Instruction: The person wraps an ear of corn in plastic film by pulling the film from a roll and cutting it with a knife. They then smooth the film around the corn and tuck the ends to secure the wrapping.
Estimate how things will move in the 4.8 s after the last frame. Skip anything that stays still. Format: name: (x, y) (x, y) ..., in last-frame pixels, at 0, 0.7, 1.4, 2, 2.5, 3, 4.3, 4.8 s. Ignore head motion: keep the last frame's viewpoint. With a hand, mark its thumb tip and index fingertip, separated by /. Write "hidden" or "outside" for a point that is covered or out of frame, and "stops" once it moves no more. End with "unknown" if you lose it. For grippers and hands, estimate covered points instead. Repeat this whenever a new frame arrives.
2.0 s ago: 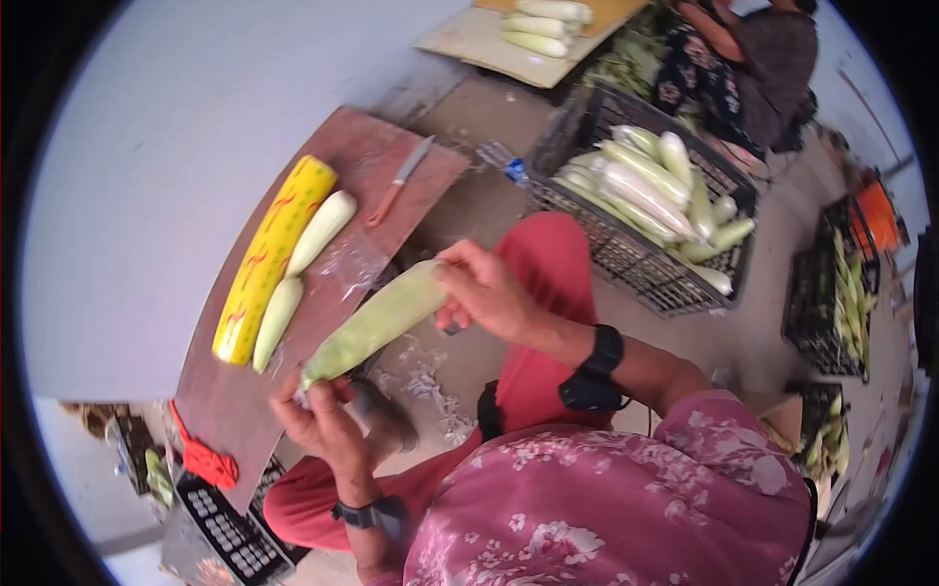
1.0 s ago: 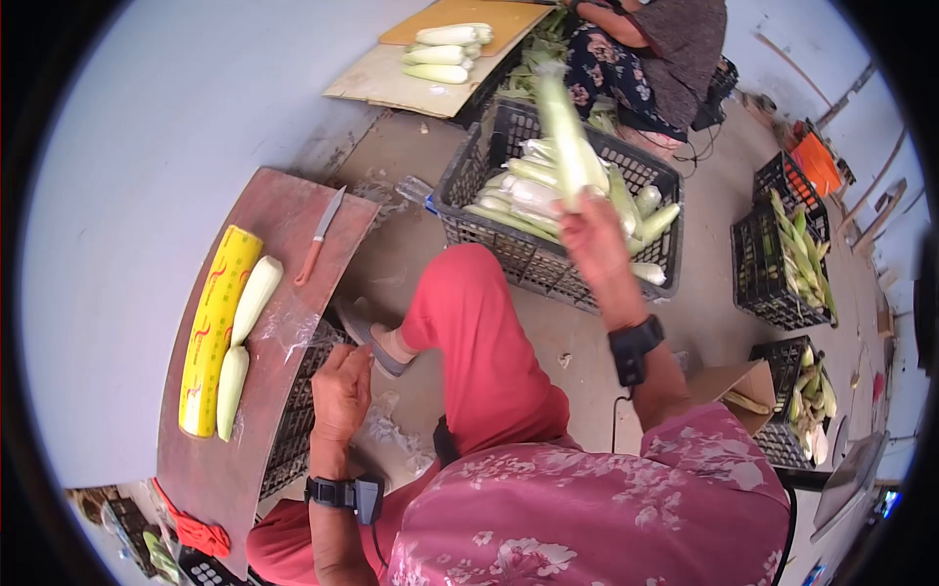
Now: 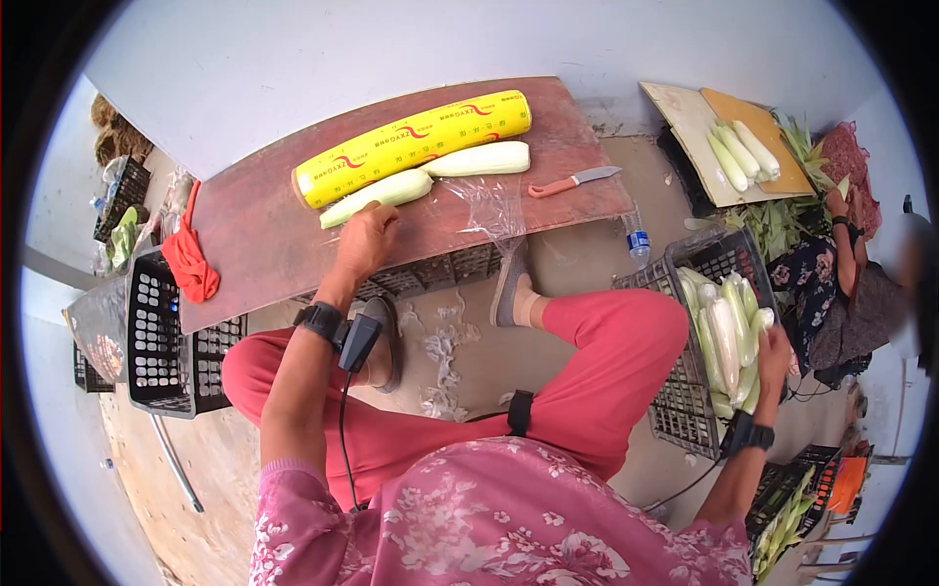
left hand: (395, 224)/(396, 218) (375, 215)/(365, 193) (359, 205)/(356, 181) (431, 235)/(422, 225) (506, 238)/(510, 248) (511, 279)/(511, 275) (462, 251)/(459, 250) (465, 249)/(465, 248)
right hand: (762, 334)/(765, 331) (507, 202)/(500, 189) (495, 171)/(472, 147) (492, 175)/(477, 141) (494, 172)/(485, 145) (506, 248)/(518, 236) (527, 270)/(529, 268) (528, 281)/(532, 281)

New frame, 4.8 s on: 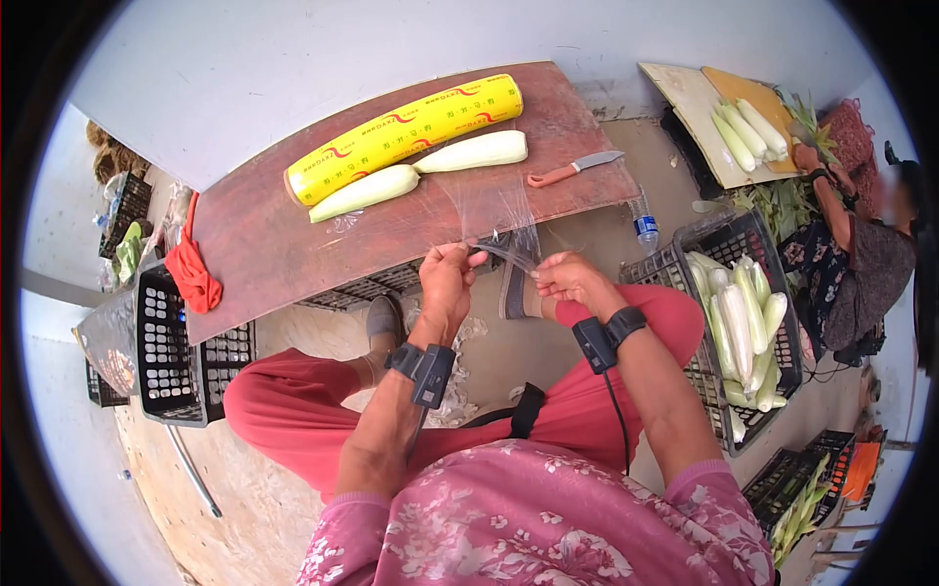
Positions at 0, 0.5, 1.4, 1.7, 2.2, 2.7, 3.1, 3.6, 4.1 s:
pale green ear of corn: (474, 152) (474, 152) (474, 152) (474, 152) (474, 152) (474, 152) (474, 152) (465, 158) (495, 175)
left hand: (463, 245)/(463, 243) (468, 241)/(466, 243) (471, 254)/(471, 264) (473, 262)/(472, 270) (475, 257)/(471, 261) (474, 257)/(470, 253) (474, 258)/(473, 253) (475, 265)/(473, 261) (478, 268)/(479, 266)
right hand: (531, 274)/(535, 274) (529, 274)/(534, 275) (537, 274)/(541, 272) (542, 274)/(546, 272) (548, 290)/(547, 285) (548, 291)/(550, 289) (572, 264)/(575, 261) (496, 162)/(482, 131) (539, 183)/(522, 151)

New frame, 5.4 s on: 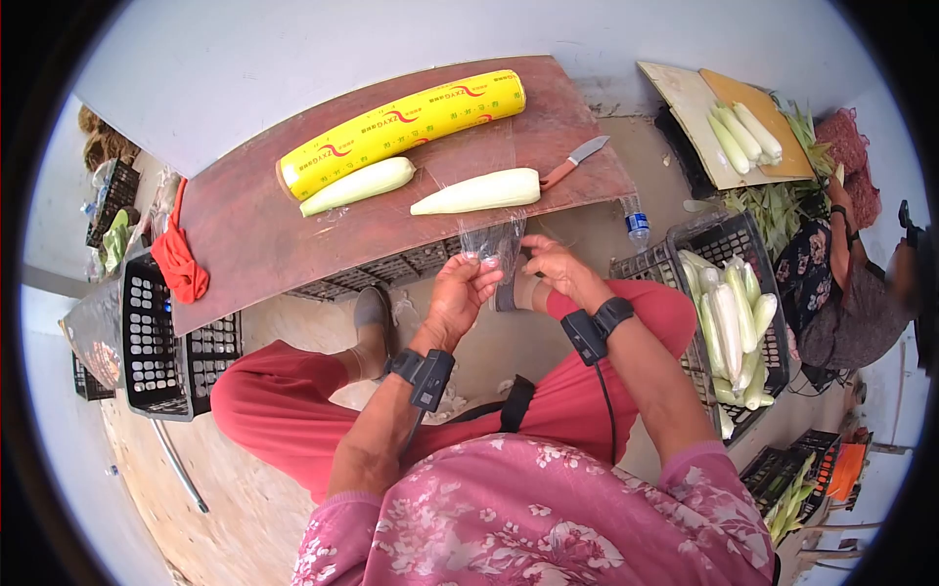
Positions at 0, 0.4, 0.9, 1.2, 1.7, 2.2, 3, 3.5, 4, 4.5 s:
pale green ear of corn: (480, 192) (480, 192) (480, 192) (480, 185) (472, 160) (472, 160) (491, 176) (487, 177) (489, 191) (497, 198)
left hand: (473, 256)/(476, 256) (469, 257)/(469, 257) (469, 248)/(467, 247) (454, 229)/(452, 224) (465, 226)/(457, 217) (461, 248)/(463, 240) (458, 230)/(458, 230) (454, 226)/(456, 225) (463, 238)/(466, 235) (466, 228)/(464, 225)
right hand: (520, 264)/(520, 248) (531, 270)/(531, 269) (573, 226)/(568, 215) (561, 214)/(552, 188) (560, 198)/(559, 191) (552, 240)/(553, 240) (552, 226)/(555, 226) (530, 171)/(533, 169) (568, 221)/(570, 221) (556, 186)/(555, 189)

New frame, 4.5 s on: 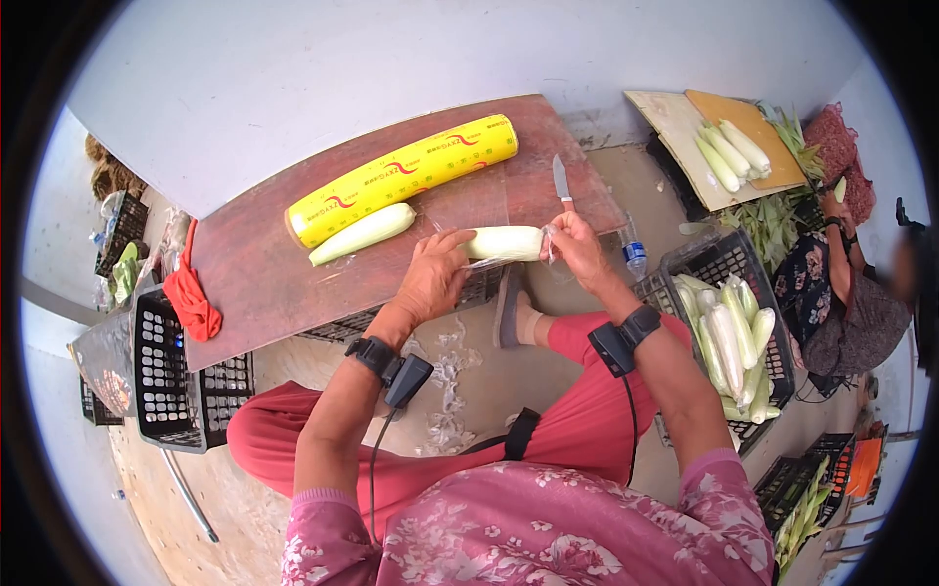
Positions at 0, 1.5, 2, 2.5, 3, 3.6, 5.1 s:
pale green ear of corn: (493, 243) (487, 241) (489, 239) (482, 238) (467, 244) stops
left hand: (465, 273)/(463, 269) (454, 238)/(450, 238) (456, 241)/(477, 228) (450, 245)/(464, 234) (424, 263)/(423, 249) (459, 245)/(447, 248) (440, 249)/(445, 242)
right hand: (548, 227)/(548, 230) (519, 213)/(534, 214) (525, 203)/(546, 203) (505, 231)/(501, 204) (511, 254)/(488, 220) (512, 253)/(488, 222) (510, 250)/(487, 212)

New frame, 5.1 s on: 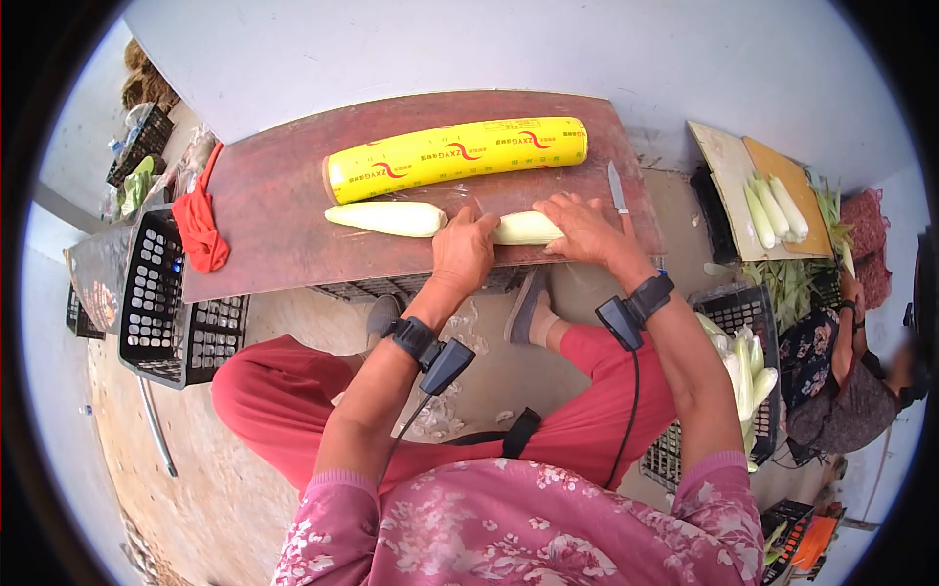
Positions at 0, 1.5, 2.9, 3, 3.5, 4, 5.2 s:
left hand: (485, 233)/(492, 227) (505, 252)/(481, 222) (479, 247)/(461, 231) (476, 244)/(465, 232) (491, 231)/(484, 227) (487, 227)/(478, 228) (493, 231)/(487, 226)
right hand: (553, 251)/(539, 206) (561, 250)/(558, 209) (554, 243)/(541, 210) (550, 240)/(538, 205) (551, 230)/(536, 201) stops

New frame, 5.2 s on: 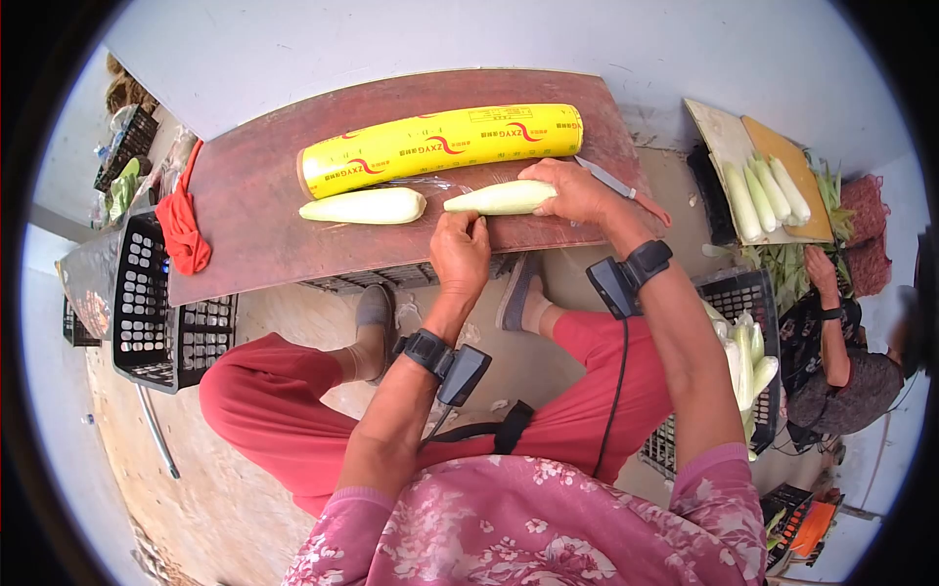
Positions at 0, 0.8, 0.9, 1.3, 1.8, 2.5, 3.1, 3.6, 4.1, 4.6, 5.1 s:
knife with red handle: (631, 193) (631, 193) (631, 193) (631, 193) (631, 193) (631, 193) (631, 193) (631, 193) (631, 193) (634, 188) (656, 193)
left hand: (478, 218)/(472, 213) (499, 218)/(483, 188) (498, 221)/(479, 197) (500, 225)/(470, 209) (491, 220)/(474, 191) (482, 214)/(470, 188) (531, 212)/(523, 167) (531, 211)/(523, 169) (530, 210)/(524, 170) (531, 217)/(526, 175) (535, 228)/(524, 187)
right hand: (538, 211)/(523, 178) (547, 220)/(532, 176) (547, 220)/(539, 175) (547, 217)/(546, 179) (543, 202)/(543, 177) (554, 212)/(551, 170) (577, 203)/(572, 187) (581, 195)/(586, 190) (579, 198)/(592, 201) (623, 188)/(634, 180) (664, 208)/(671, 204)

